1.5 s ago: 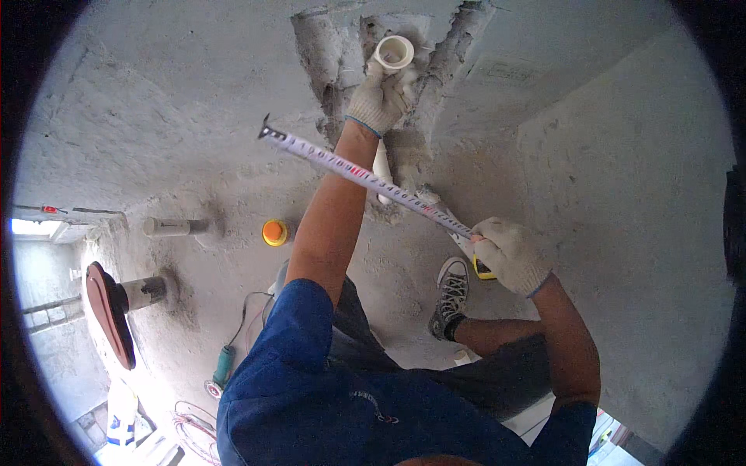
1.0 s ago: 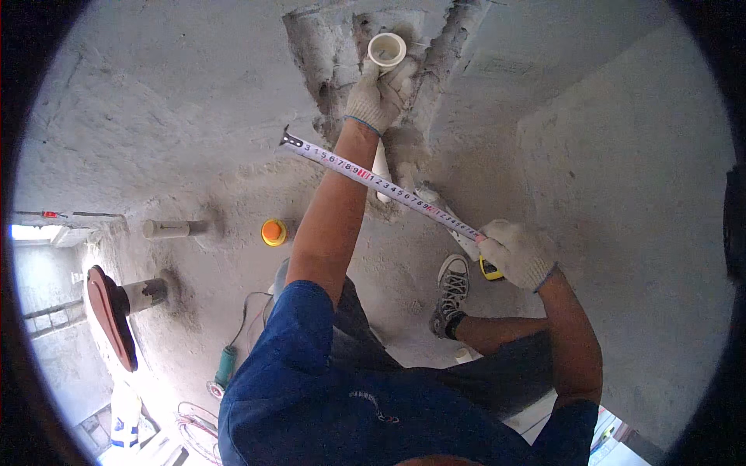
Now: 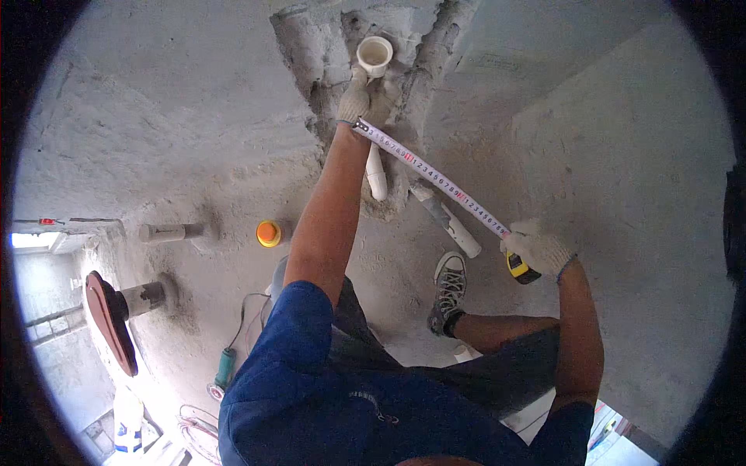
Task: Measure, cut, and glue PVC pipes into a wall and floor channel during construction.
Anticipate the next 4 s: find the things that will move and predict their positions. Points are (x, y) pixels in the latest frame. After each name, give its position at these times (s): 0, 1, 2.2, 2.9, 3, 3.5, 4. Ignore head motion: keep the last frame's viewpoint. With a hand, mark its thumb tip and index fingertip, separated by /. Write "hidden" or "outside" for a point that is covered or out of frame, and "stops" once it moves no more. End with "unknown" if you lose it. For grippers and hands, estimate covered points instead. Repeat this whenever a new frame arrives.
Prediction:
yellow and black tape measure: (521, 267) (519, 253) (610, 366) (616, 363) (613, 364) (640, 313) (627, 326)
right hand: (505, 246)/(511, 249) (510, 224)/(513, 234) (612, 346)/(608, 349) (624, 338)/(626, 334) (618, 339)/(621, 334) (644, 279)/(649, 267) (634, 291)/(640, 276)

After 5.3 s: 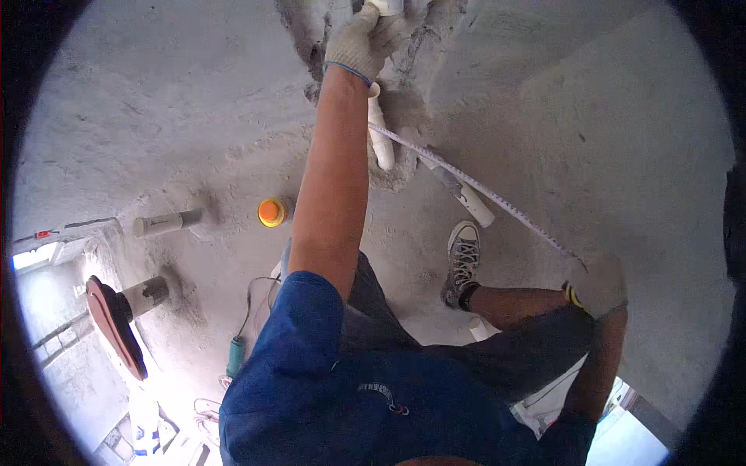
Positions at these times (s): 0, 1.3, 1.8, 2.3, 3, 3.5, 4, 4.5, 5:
yellow and black tape measure: (574, 294) (558, 284) stops
right hand: (574, 264)/(579, 260) (548, 257)/(556, 258) (548, 256)/(553, 255) (550, 256)/(553, 251) (548, 252)/(553, 251) stops

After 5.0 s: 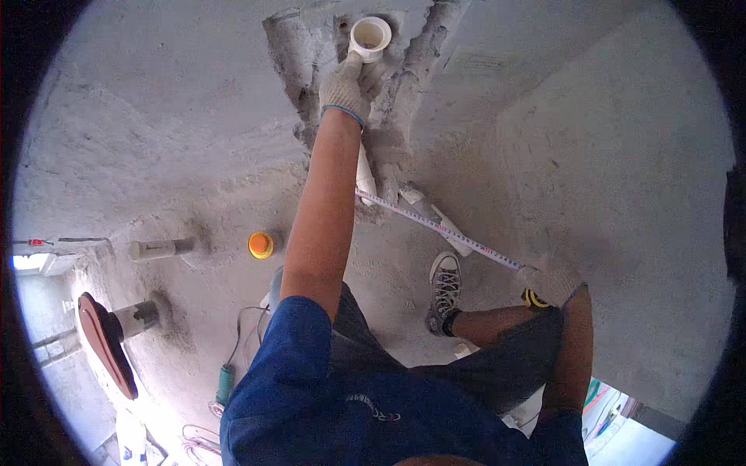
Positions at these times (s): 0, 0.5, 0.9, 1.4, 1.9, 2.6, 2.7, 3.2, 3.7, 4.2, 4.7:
yellow and black tape measure: (535, 298) (539, 298) (540, 297) (543, 299) (581, 243) (544, 197) (536, 188) (486, 141) (492, 132) (518, 128) (505, 160)
left hand: (352, 54)/(363, 53) (358, 53)/(368, 53) (361, 51)/(371, 50) (360, 49)/(373, 55) (350, 50)/(361, 58) (351, 45)/(365, 47) (351, 46)/(366, 47) (351, 49)/(366, 48) (354, 45)/(369, 41) (344, 47)/(365, 39) (343, 45)/(359, 36)
right hand: (522, 272)/(529, 275) (525, 274)/(530, 269) (527, 274)/(532, 273) (530, 274)/(536, 271) (574, 216)/(583, 209) (488, 45)/(494, 39) (485, 50)/(491, 47) (463, 137)/(471, 128) (404, 271)/(407, 260) (405, 280)/(408, 270) (405, 282)/(409, 272)

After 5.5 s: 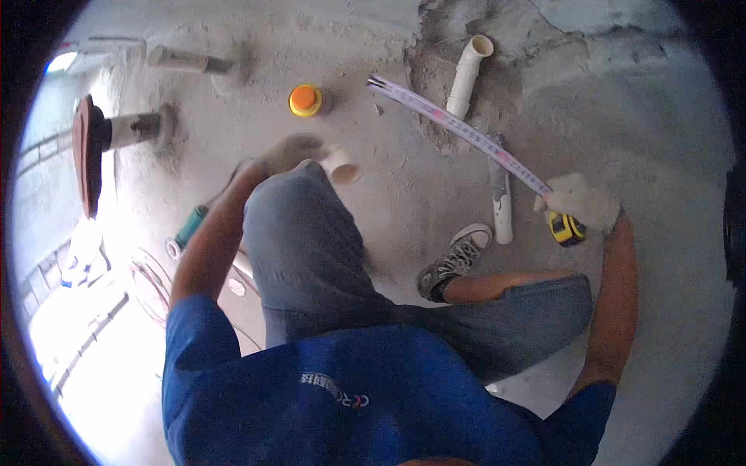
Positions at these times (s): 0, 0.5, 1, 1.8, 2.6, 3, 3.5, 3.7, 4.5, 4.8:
yellow and black tape measure: (565, 227) (457, 154) (333, 302) (352, 346) (291, 287) (314, 305) (370, 323) (366, 322) (354, 335) (346, 377)
white PVC elbow fitting: (339, 165) (336, 182) (336, 182) (336, 182) (336, 182) (336, 182) (336, 182) (336, 182) (336, 182) hidden
left hand: (327, 161)/(332, 148) (326, 217)/(318, 207) (298, 285)/(311, 268) (331, 337)/(342, 334) (275, 277)/(283, 278) (295, 297)/(309, 297) (345, 318)/(359, 316) (341, 319)/(356, 317) (341, 329)/(353, 326) (323, 362)/(339, 365)
right hand: (549, 207)/(547, 208) (426, 130)/(430, 142) (324, 290)/(321, 287) (320, 265)/(320, 257) (262, 280)/(250, 269) (224, 292)/(214, 287) (225, 267)/(219, 260) (228, 263)/(222, 256) (201, 217)/(196, 211) (199, 197)/(185, 189)

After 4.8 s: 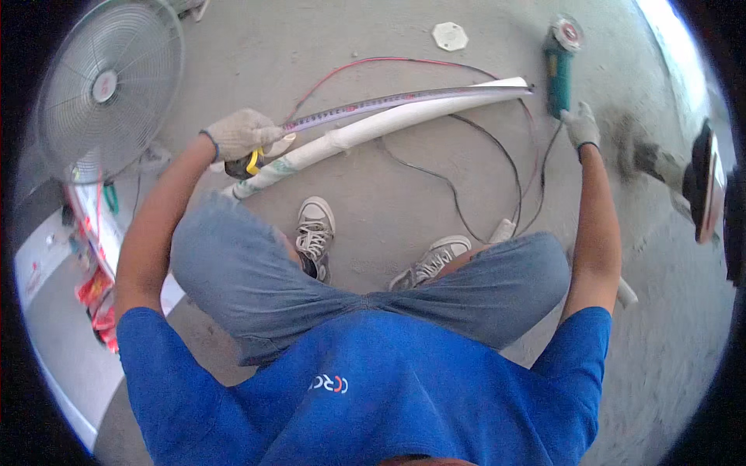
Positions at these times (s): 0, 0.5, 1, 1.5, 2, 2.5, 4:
yellow and black tape measure: (244, 164) (236, 244) (231, 220) (255, 212) (283, 188) (294, 185) (276, 119)
green angle grinder: (559, 68) (558, 59) (637, 146) (575, 154) (577, 151) (580, 148) (432, 186)
left hand: (279, 134)/(262, 149) (250, 200)/(243, 220) (241, 179)/(239, 202) (277, 180)/(266, 198) (309, 163)/(299, 175) (308, 162)/(312, 161) (280, 99)/(285, 109)
right hand: (564, 112)/(582, 103) (548, 89)/(563, 84) (662, 167)/(663, 154) (560, 176)/(563, 174) (561, 181)/(573, 179) (565, 182)/(575, 182) (448, 196)/(437, 165)

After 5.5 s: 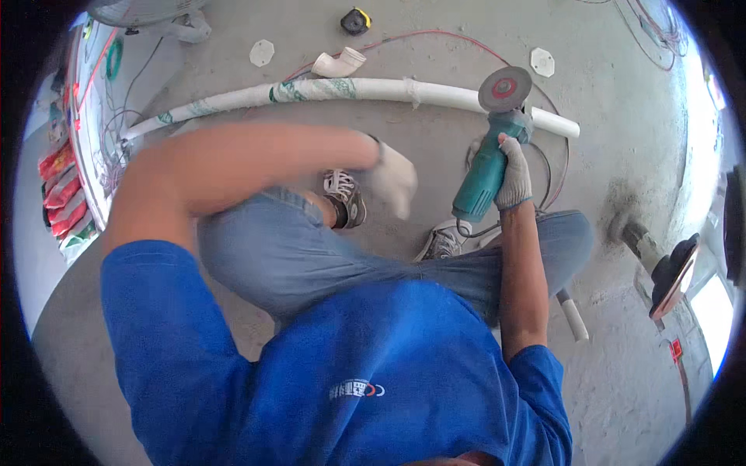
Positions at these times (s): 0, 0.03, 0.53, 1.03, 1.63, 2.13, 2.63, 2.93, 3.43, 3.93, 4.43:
green angle grinder: (492, 157) (492, 159) (466, 166) (462, 164) (463, 165) (465, 160) (467, 153) (468, 147) (474, 149) (471, 160) (470, 159)
left hand: (398, 221)/(392, 204) (387, 197)/(381, 182) (394, 105)/(399, 82) (394, 103)/(398, 85) (394, 101)/(398, 84) (396, 92)/(399, 85) (397, 94)/(400, 88) (399, 95)/(401, 88) (392, 96)/(397, 83) (387, 93)/(394, 83) (389, 89)/(394, 82)
right hand: (501, 135)/(487, 134) (499, 139)/(487, 138) (456, 164)/(464, 160) (452, 160)/(458, 157) (452, 161)/(458, 159) (455, 156)/(460, 155) (457, 147)/(462, 147) (458, 142)/(463, 141) (465, 144)/(469, 142) (463, 159)/(467, 156) (460, 155)/(465, 154)

